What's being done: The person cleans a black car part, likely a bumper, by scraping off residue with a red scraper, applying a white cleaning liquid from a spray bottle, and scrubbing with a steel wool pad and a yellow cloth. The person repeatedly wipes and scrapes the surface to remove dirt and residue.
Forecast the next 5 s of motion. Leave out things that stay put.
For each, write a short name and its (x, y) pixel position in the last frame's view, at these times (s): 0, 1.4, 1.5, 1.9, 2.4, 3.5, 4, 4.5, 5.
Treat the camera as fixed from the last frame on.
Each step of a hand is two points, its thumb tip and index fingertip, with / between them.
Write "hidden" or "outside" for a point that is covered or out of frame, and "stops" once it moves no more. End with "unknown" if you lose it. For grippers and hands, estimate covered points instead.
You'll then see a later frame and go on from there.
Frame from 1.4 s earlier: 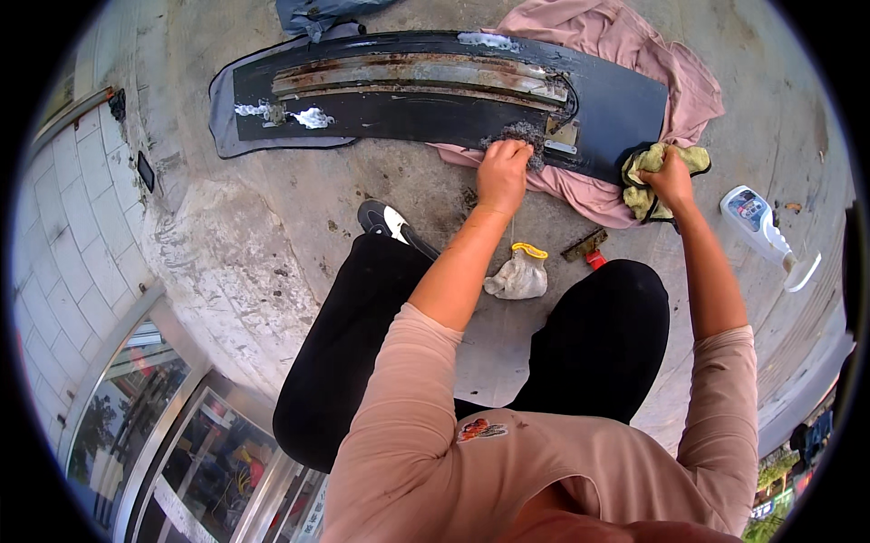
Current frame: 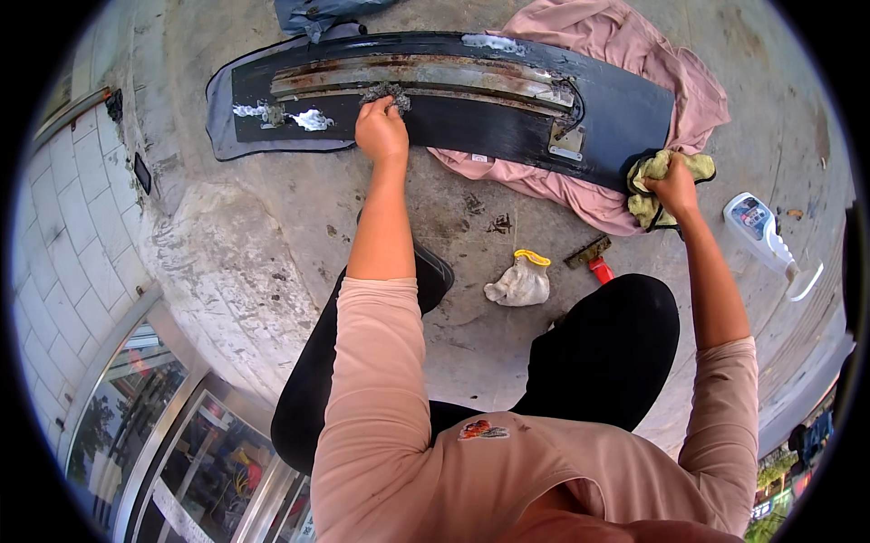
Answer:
steel wool pad: (386, 98) (522, 144) (476, 120) (558, 161) (509, 125) (294, 106) (327, 110) (400, 123) (375, 107)
yellow cloth with black trim: (663, 186) (664, 186) (663, 184) (662, 184) (658, 182) (589, 144) (591, 152) stops
left hand: (442, 111)/(440, 101) (528, 163)/(533, 153) (507, 148)/(509, 138) (568, 178)/(565, 164) (517, 134)/(513, 125) (315, 107)/(310, 101) (338, 123)/(338, 116) (388, 137)/(388, 131) (372, 119)/(375, 113)
right hand: (646, 180)/(667, 158) (645, 182)/(668, 162) (645, 180)/(668, 161) (643, 180)/(668, 163) (642, 179)/(667, 162) (581, 166)/(592, 140) (575, 162)/(598, 151) (577, 158)/(599, 152) (582, 157)/(600, 151)

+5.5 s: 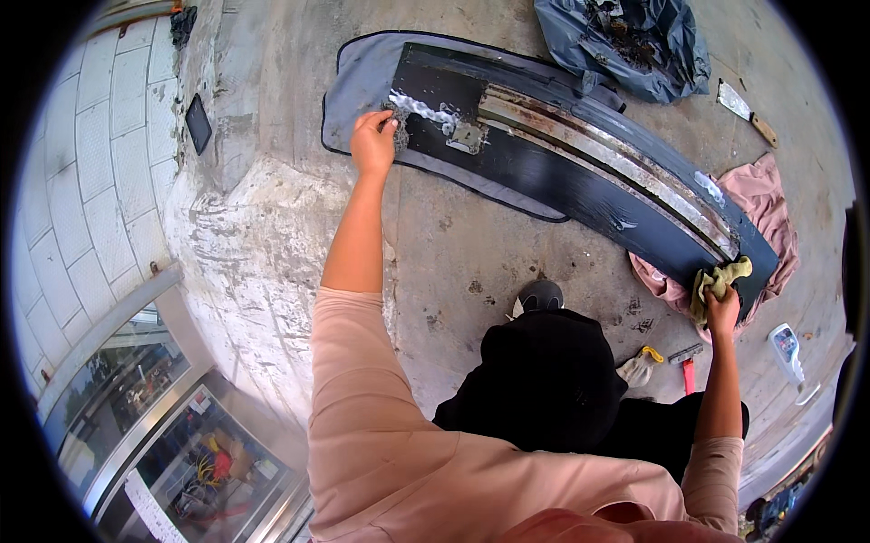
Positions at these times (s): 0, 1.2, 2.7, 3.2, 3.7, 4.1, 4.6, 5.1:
steel wool pad: (393, 128) (410, 73) (407, 142) (447, 140) (428, 131) (482, 171) (505, 169) (496, 142)
left hand: (399, 120)/(395, 112) (408, 82)/(409, 77) (413, 147)/(413, 144) (441, 139)/(441, 136) (432, 143)/(441, 136) (484, 180)/(487, 170) (507, 182)/(512, 173) (514, 163)/(520, 146)

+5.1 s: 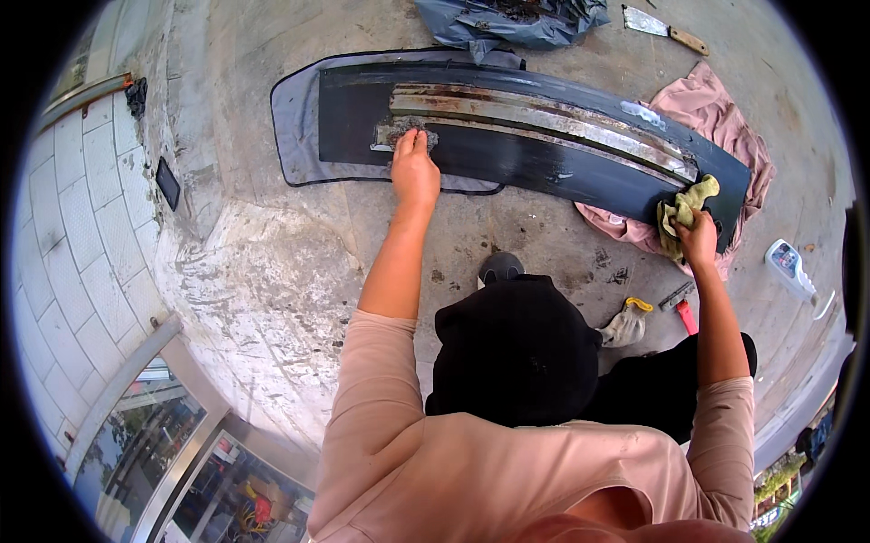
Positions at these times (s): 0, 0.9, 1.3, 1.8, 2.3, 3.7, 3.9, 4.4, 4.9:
steel wool pad: (415, 134) (520, 84) (409, 71) (584, 93) (603, 101) (712, 147) (732, 160) (719, 172) (682, 134)
left hand: (436, 149)/(438, 132) (521, 93)/(525, 90) (414, 76)/(417, 73) (588, 106)/(594, 103) (607, 107)/(615, 105) (712, 144)/(712, 140) (727, 157)/(727, 154) (719, 178)/(722, 178) (678, 148)/(682, 147)
right hand: (678, 222)/(689, 212) (675, 228)/(687, 215) (675, 233)/(686, 220) (669, 231)/(678, 215) (668, 231)/(677, 213) stops

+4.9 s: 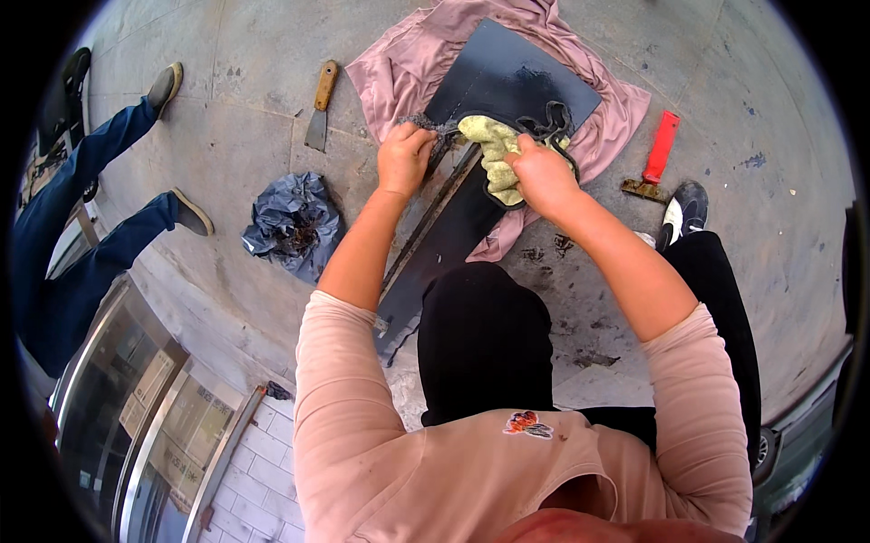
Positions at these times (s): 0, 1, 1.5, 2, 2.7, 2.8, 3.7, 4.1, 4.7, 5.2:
steel wool pad: (421, 129) (370, 230) (352, 278) (345, 292) (326, 328) (329, 315) (325, 336) (345, 324) (383, 337) (379, 338)
yellow cloth with black trim: (502, 157) (508, 148) (513, 150) (519, 144) (527, 145) (530, 142) (533, 139) (522, 147) (607, 62) (566, 54)
left hand: (439, 135)/(437, 132) (390, 217)/(388, 214) (365, 257)/(363, 256) (356, 284)/(354, 282) (339, 315)/(337, 315) (343, 300)/(340, 300) (339, 318)/(337, 317) (362, 321)/(358, 320) (390, 338)/(384, 338) (384, 340)/(380, 337)
right hand: (521, 172)/(513, 167) (533, 172)/(517, 152) (535, 164)/(521, 144) (540, 154)/(528, 136) (543, 144)/(538, 126) (547, 141)/(542, 122) (554, 138)/(550, 118) (542, 159)/(536, 137) (606, 65)/(629, 15) (676, 155)/(661, 139)

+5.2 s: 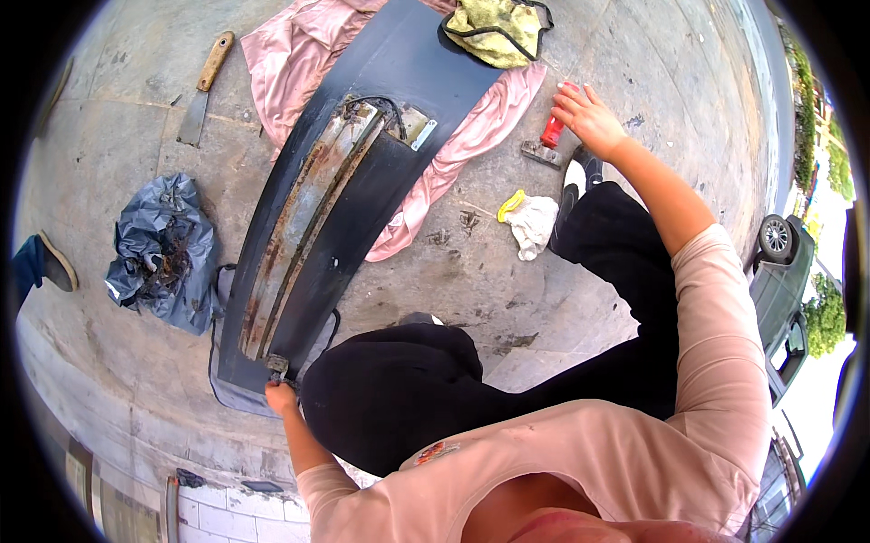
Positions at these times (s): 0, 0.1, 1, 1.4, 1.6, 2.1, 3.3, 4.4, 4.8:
red-handled scraper: (552, 133) (554, 136) (419, 32) (338, 49) (346, 50) (339, 59) (252, 222) (244, 267) (243, 276)
left hand: (281, 383)/(275, 382) (281, 381)/(276, 380) (241, 275)/(230, 263) (319, 228)/(303, 239) (315, 208)/(312, 231) (313, 201)/(315, 225) (328, 247)/(324, 256) (280, 323)/(265, 316) (243, 323)/(232, 324)
right hand: (574, 122)/(558, 110) (578, 126)/(569, 119) (484, 31)/(445, 6) (388, 33)/(350, 29) (395, 33)/(357, 31) (386, 40)/(348, 42) (279, 193)/(259, 198) (272, 249)/(247, 244) (272, 261)/(248, 254)

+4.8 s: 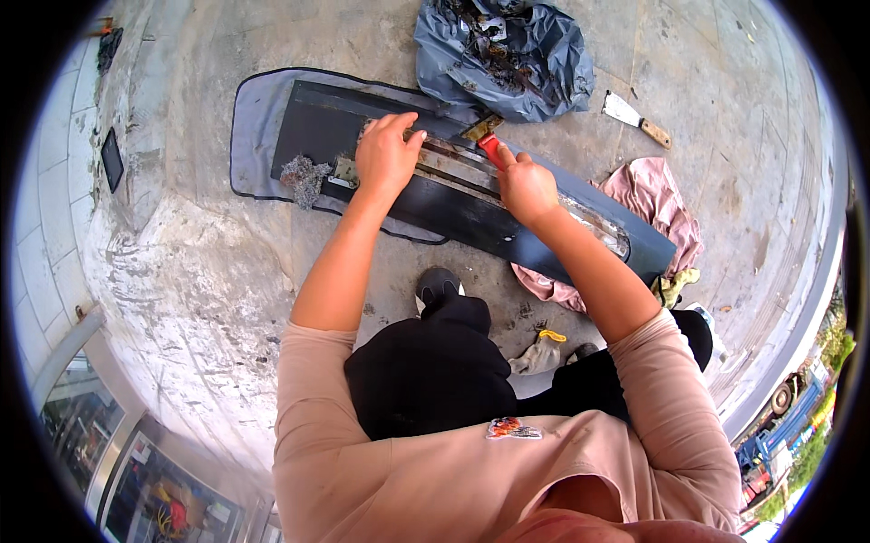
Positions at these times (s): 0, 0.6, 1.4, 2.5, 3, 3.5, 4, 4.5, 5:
red-handled scraper: (491, 145) (478, 148) (482, 129) (384, 97) (340, 88) (347, 28) (638, 168) (726, 230) (755, 287)
gray plastic trash bag: (503, 57) (534, 25) (549, 16) stops
left hand: (424, 136)/(415, 118) (469, 2)/outside (383, 170)/(392, 148) (388, 168)/(397, 147) (392, 170)/(396, 147) (388, 169)/(393, 148) (349, 125)/(353, 118) (615, 126)/(616, 112) unknown
right hand: (501, 175)/(503, 146) (492, 178)/(492, 152) (502, 153)/(491, 128) (411, 122)/(399, 95) (364, 105)/(354, 89) (363, 45)/(359, 22) (642, 196)/(649, 168) (718, 263)/(730, 238) (744, 309)/(756, 288)

